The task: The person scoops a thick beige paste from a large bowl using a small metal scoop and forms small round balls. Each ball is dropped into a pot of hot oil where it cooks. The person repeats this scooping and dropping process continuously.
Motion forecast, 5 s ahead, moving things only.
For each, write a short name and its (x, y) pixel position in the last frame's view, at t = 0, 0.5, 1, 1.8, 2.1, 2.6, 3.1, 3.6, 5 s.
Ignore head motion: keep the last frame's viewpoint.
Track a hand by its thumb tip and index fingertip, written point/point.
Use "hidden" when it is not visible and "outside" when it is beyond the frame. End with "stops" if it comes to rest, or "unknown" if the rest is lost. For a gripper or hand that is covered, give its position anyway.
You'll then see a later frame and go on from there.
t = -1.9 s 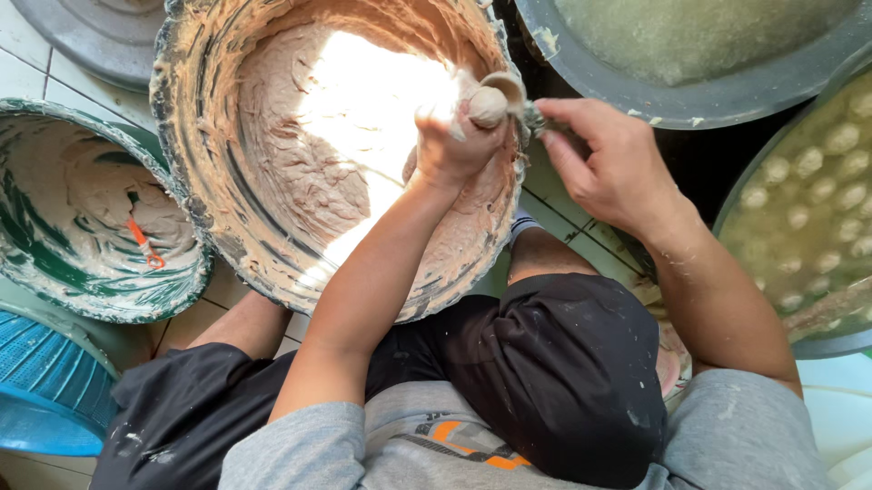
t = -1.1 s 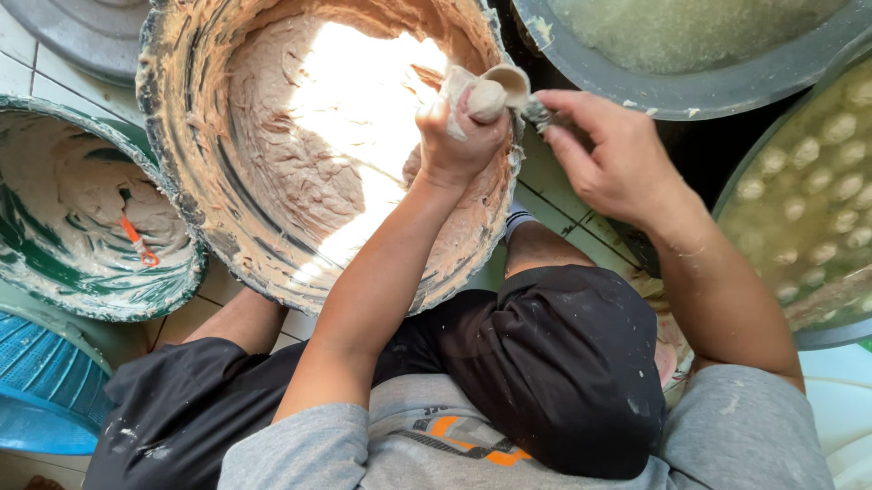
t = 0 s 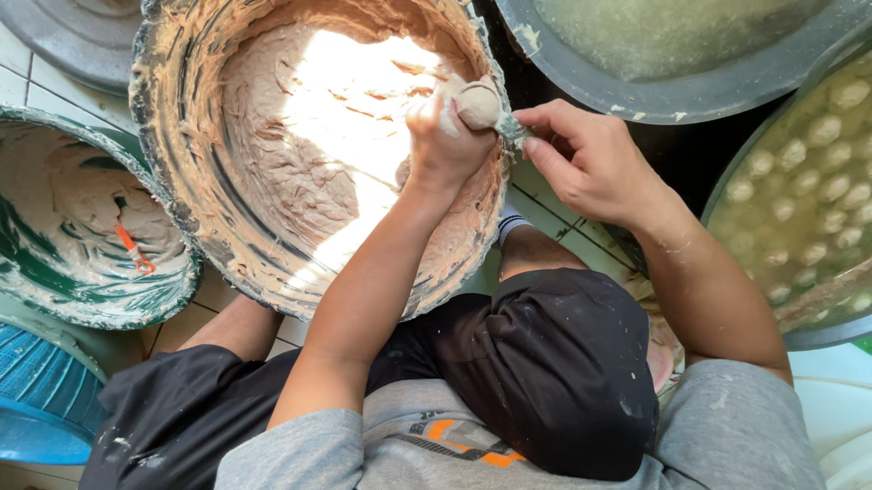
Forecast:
small metal scoop: (504, 122) (624, 20) (533, 70) (499, 122) (575, 40) (504, 127) outside (500, 123) (566, 32)
beige paste ball: hidden hidden hidden (474, 111) (554, 17) hidden hidden hidden hidden
left hand: (493, 109)/(472, 96) (482, 96)/(468, 104) (453, 78)/(434, 74) (498, 113)/(482, 97) (487, 87)/(466, 86) (505, 112)/(478, 103) (461, 92)/(450, 94) (493, 117)/(470, 105) (480, 75)/(463, 83)
right hand: (527, 143)/(519, 116) (619, 46)/(613, 24) (563, 102)/(550, 76) (528, 143)/(520, 118) (598, 67)/(597, 44) (530, 145)/(517, 116) (639, 15)/outside (527, 144)/(512, 125) (592, 77)/(591, 46)

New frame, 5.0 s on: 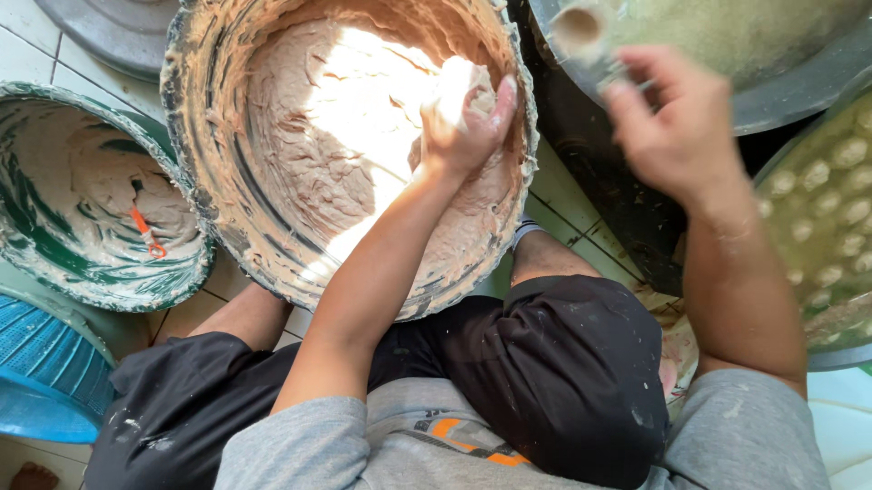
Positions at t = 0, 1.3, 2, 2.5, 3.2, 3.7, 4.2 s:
small metal scoop: (594, 48) outside (529, 128) (671, 26) (606, 57) (529, 134) (634, 18)
beige paste ball: hidden hidden hidden hidden hidden (504, 122) (610, 0)
left hand: (504, 85)/(486, 91) (460, 135)/(442, 133) (518, 117)/(498, 96) (509, 94)/(488, 102) (507, 102)/(491, 102) (524, 121)/(506, 111) (473, 98)/(449, 89)
right hand: (618, 94)/(618, 63) outside (551, 153)/(546, 120) (660, 71)/(662, 42) (620, 91)/(618, 56) (559, 157)/(549, 123) (646, 46)/(650, 12)

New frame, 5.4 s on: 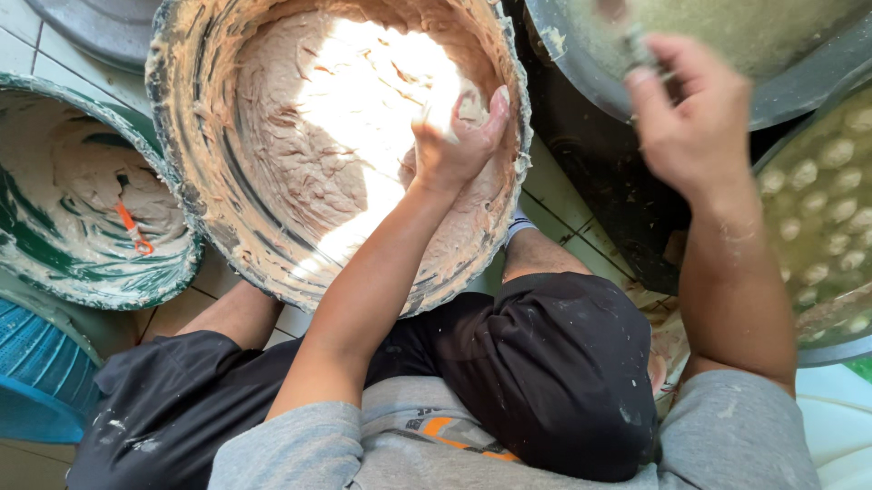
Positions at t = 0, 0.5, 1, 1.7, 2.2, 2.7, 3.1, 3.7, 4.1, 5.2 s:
small metal scoop: (628, 33) (527, 123) (656, 11) (596, 33) (610, 29) (530, 110) (640, 19) (384, 37) outside (253, 12)
left hand: (497, 101)/(490, 95) (411, 104)/(433, 90) (464, 100)/(476, 102) (452, 74)/(434, 72) (424, 99)/(474, 100) (502, 121)/(477, 98) (466, 149)/(449, 156) (437, 217)/(432, 201) (431, 226)/(426, 211) (428, 207)/(425, 190)
right hand: (626, 81)/(624, 53) (554, 143)/(534, 124) (649, 45)/(646, 30) (609, 69)/(606, 39) (607, 62)/(616, 49) (556, 130)/(544, 111) (639, 52)/(650, 24) (441, 112)/outside (237, 86)/outside (247, 130)/outside

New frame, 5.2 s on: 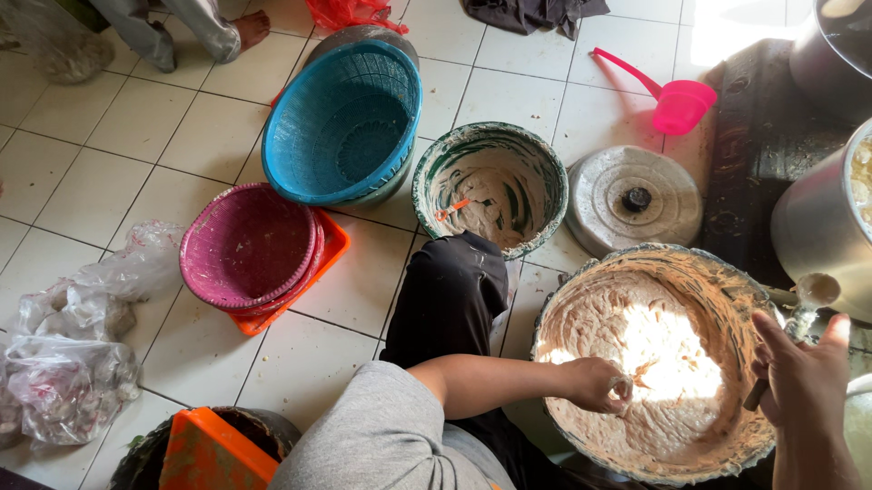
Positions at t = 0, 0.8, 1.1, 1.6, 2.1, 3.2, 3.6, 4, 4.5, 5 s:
small metal scoop: (807, 310) (800, 311) (797, 310) outside outside (857, 489) (770, 445) (825, 467) (776, 443) (825, 468)
beige paste ball: hidden hidden hidden hidden hidden hidden (745, 427) (828, 449) hidden hidden
beige paste ball: hidden hidden hidden hidden hidden hidden hidden hidden (731, 420) (826, 448)
left hand: (623, 410)/(623, 402) (626, 414)/(623, 407) (626, 415)/(624, 407) (639, 437)/(620, 408) (657, 424)/(642, 411) (715, 425)/(697, 414) (739, 442)/(735, 424) (727, 414)/(707, 399) (742, 434)/(738, 419) (695, 423)/(685, 410)
right hand: (755, 314)/(842, 316) (744, 318)/(830, 310) (743, 320)/(823, 303) outside outside outside (774, 471)/(779, 456) (823, 489)/(828, 475) (783, 474)/(790, 458) outside/(837, 477)

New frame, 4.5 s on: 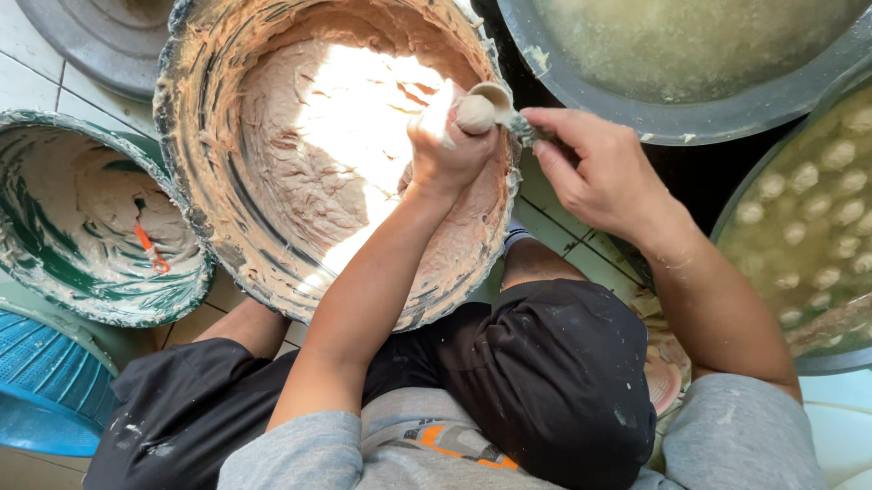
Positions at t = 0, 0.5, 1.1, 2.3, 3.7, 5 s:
small metal scoop: (507, 114) (577, 40) (503, 127) (503, 134) (645, 14) outside
beige paste ball: (474, 113) (557, 11) hidden hidden hidden hidden
left hand: (497, 107)/(476, 103) (482, 111)/(464, 111) (502, 111)/(483, 104) (499, 121)/(486, 107) (470, 64)/(435, 50) (490, 100)/(471, 111)
right hand: (542, 143)/(532, 109) (601, 66)/(596, 30) (529, 147)/(513, 122) (529, 157)/(521, 135) (663, 36)/(667, 6) (623, 36)/(624, 18)

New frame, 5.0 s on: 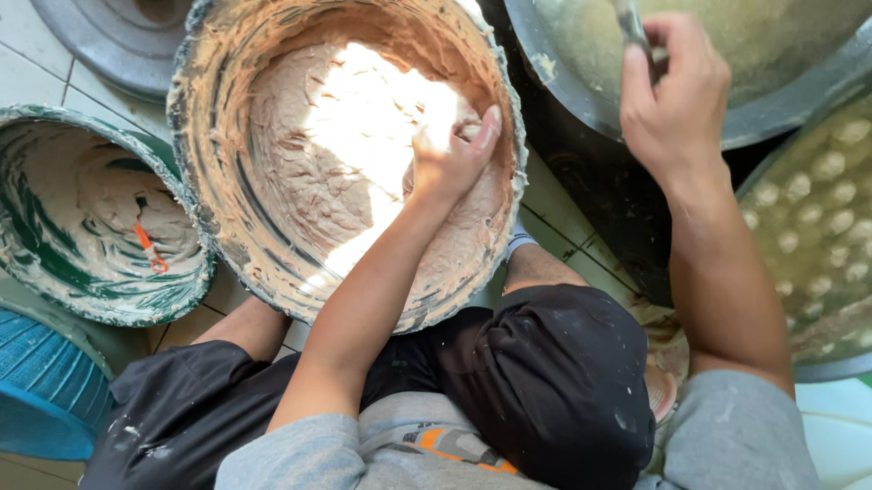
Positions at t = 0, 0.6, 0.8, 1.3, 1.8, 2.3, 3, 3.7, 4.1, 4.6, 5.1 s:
small metal scoop: (628, 19) (540, 126) (606, 65) (508, 153) (636, 49) (512, 152) (626, 5) (535, 125) (572, 87) (535, 146) (551, 130)
beige paste ball: hidden (518, 104) (586, 43) hidden hidden hidden hidden hidden hidden hidden hidden
beige paste ball: hidden hidden hidden (487, 138) (599, 29) hidden hidden hidden hidden hidden hidden
left hand: (499, 112)/(479, 122) (506, 139)/(486, 119) (497, 132)/(488, 122) (508, 143)/(488, 128) (496, 127)/(476, 140) (506, 135)/(485, 123) (495, 116)/(477, 125) (494, 130)/(479, 124) (491, 131)/(490, 120) (502, 152)/(476, 142) (507, 139)/(493, 142)
right hand: (628, 55)/(629, 39) (564, 149)/(555, 124) (629, 94)/(631, 68) (533, 173)/(520, 147) (632, 95)/(632, 53) (535, 170)/(515, 150) (643, 37)/(642, 11) (559, 149)/(552, 126) (590, 123)/(590, 97) (558, 168)/(544, 143) (584, 155)/(574, 123)

